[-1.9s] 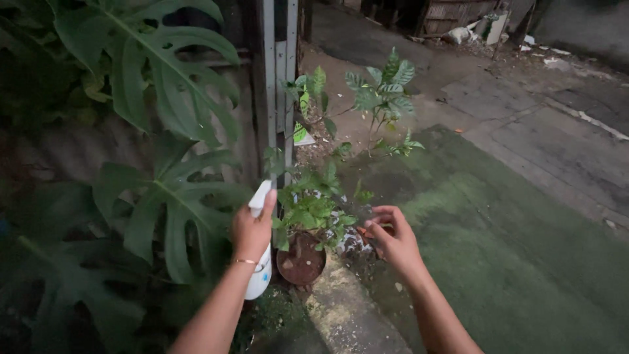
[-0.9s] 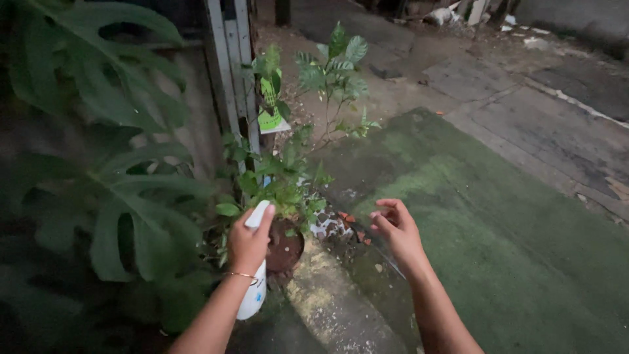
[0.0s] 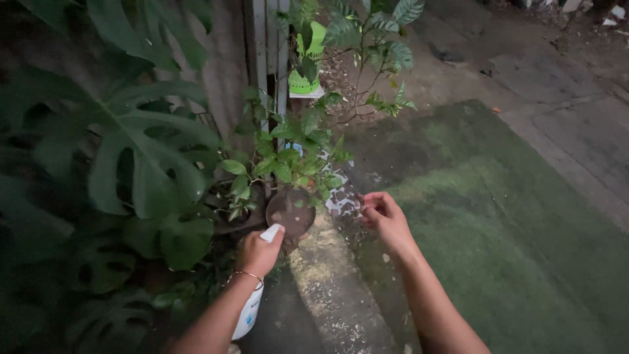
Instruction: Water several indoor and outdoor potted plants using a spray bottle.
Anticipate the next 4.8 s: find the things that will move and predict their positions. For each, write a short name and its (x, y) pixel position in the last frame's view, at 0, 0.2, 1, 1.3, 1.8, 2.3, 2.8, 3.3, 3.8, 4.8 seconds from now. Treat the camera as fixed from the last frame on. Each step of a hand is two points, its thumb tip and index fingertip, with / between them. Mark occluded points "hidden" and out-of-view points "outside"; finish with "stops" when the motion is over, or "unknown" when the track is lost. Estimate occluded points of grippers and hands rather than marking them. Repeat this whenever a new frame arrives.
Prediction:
white spray bottle: (252, 293) (247, 277) (248, 206) (276, 179) (288, 213) (138, 278) outside outside outside (106, 226)
left hand: (280, 226)/(273, 235) (262, 212)/(255, 226) (253, 134)/(255, 151) (288, 108)/(289, 118) (310, 148)/(307, 154) (91, 207)/(99, 209) outside outside outside (85, 131)/(96, 146)
right hand: (367, 209)/(365, 199) (370, 208)/(368, 198) (365, 195)/(363, 186) (375, 192)/(373, 181) (380, 191)/(377, 180) (318, 184)/(312, 178) (242, 185)/(236, 180) (130, 161)/(124, 151) (156, 168)/(153, 163) (160, 206)/(180, 148)

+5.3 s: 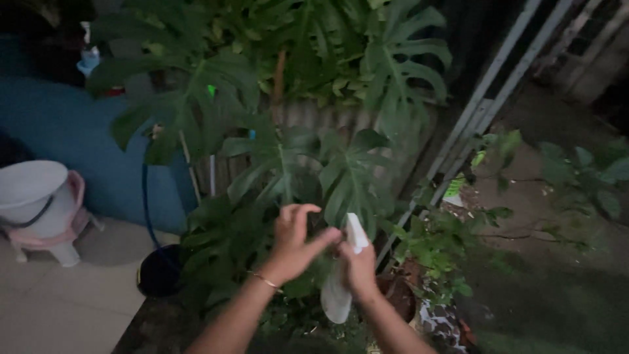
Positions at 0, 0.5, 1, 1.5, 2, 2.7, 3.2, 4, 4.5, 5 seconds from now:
white spray bottle: (341, 275) (303, 314) (313, 336) (258, 340) (228, 318) outside (305, 339) (386, 288) (431, 205) (447, 303)
left hand: (331, 242)/(309, 210) (193, 253)/(190, 257) (182, 257)/(177, 259) (194, 249)/(191, 238) (74, 335)/(81, 334) (135, 300)/(142, 297) (232, 287)/(235, 291) (309, 227)/(305, 230) (294, 217)/(294, 222) (309, 240)/(307, 243)
right hand: (340, 246)/(337, 233) (283, 288)/(282, 283) (289, 303)/(296, 287) (231, 314)/(239, 306) (205, 294)/(214, 289) (269, 325)/(276, 315) (297, 310)/(304, 298) (392, 253)/(391, 246) (436, 170)/(436, 157) (452, 264)/(454, 251)

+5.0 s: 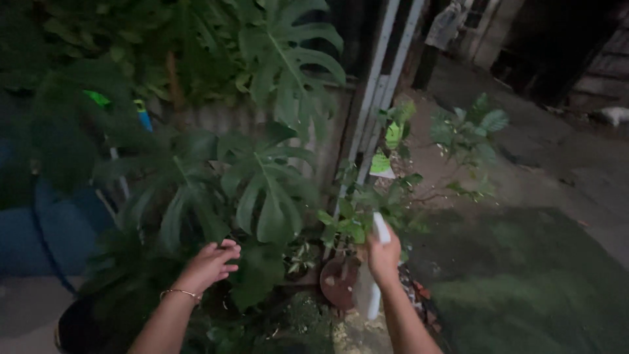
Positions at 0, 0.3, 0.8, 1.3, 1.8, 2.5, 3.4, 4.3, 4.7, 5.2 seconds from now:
white spray bottle: (371, 270) (393, 329) outside outside outside (180, 265) outside outside outside outside
left hand: (237, 247)/(238, 250) (261, 268)/(250, 267) (296, 297)/(291, 302) (292, 315)/(288, 318) (242, 318)/(242, 320) outside outside outside outside outside
right hand: (368, 235)/(369, 224) (392, 289)/(394, 287) (401, 314)/(398, 313) (420, 312)/(420, 310) (344, 321)/(344, 317) (183, 218)/(187, 221) outside outside outside outside

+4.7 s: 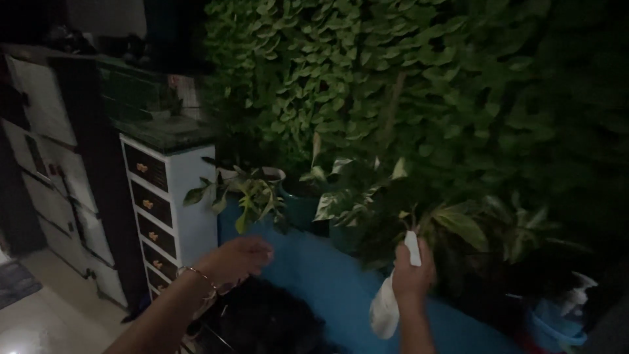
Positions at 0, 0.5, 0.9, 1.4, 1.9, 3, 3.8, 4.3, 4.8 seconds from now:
white spray bottle: (391, 290) (314, 252) (306, 244) (257, 236) (225, 200) (207, 185) (271, 229) (269, 236) (274, 227)
left hand: (269, 256)/(274, 258) (226, 209)/(231, 216) (215, 192)/(219, 197) (217, 188)/(222, 192) (203, 178)/(210, 184) (226, 165)/(234, 165) (293, 192)/(300, 200) (295, 193)/(296, 208) (302, 181)/(294, 197)
right hand: (399, 247)/(409, 242) (314, 207)/(320, 206) (305, 205)/(307, 219) (261, 198)/(263, 207) (227, 162)/(234, 172) (239, 179)/(245, 199) (280, 227)/(273, 249) (276, 231)/(273, 253) (286, 235)/(280, 252)

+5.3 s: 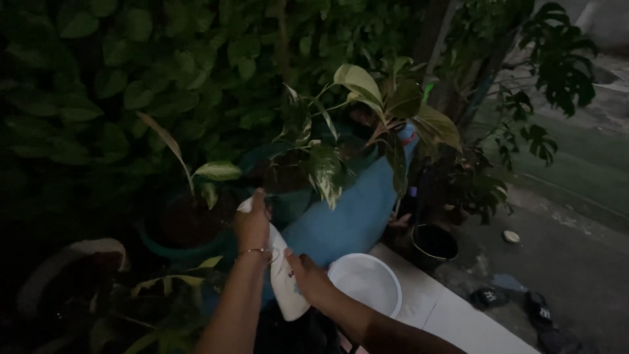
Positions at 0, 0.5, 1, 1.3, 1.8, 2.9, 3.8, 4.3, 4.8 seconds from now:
white spray bottle: (278, 263) (300, 251) (364, 225) (359, 215) (338, 210) (329, 209) (415, 196) (429, 159) (438, 144)
left hand: (260, 188)/(267, 213) (274, 188)/(282, 195) (352, 156)/(349, 171) (346, 147)/(345, 171) (333, 143)/(325, 165) (318, 152)/(309, 159) (429, 148)/(405, 154) (416, 106)/(380, 104) (407, 96)/(391, 95)
right hand: (291, 249)/(292, 269) (310, 239)/(310, 258) (374, 209)/(358, 230) (375, 199)/(366, 215) (355, 202)/(345, 212) (347, 195)/(342, 209) (396, 180)/(389, 170) (413, 126)/(416, 136) (418, 122)/(422, 124)

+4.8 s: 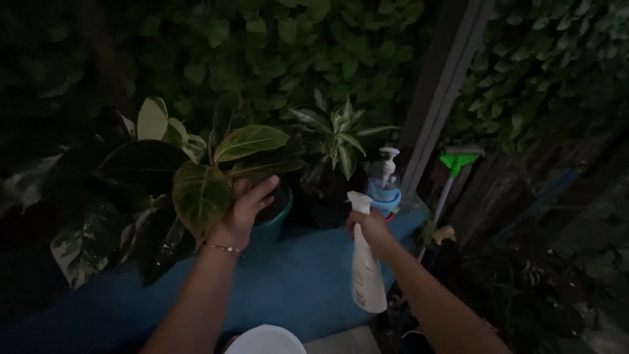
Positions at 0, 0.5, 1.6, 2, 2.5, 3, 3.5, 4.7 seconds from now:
white spray bottle: (365, 258) (389, 244) (400, 247) (358, 266) (342, 262) (381, 255) (401, 231) (463, 205)
left hand: (272, 178)/(275, 169) (275, 176)/(277, 174) (276, 175)/(277, 171) (277, 175)/(277, 171) (277, 181)/(280, 176) (287, 183)/(290, 180) (362, 210)/(359, 210) (403, 213)/(400, 213)
right hand: (350, 216)/(356, 222) (358, 206)/(370, 203) (381, 203)/(384, 206) (334, 234)/(338, 226) (313, 234)/(317, 231) (369, 216)/(378, 215) (387, 201)/(387, 198) (458, 174)/(456, 175)

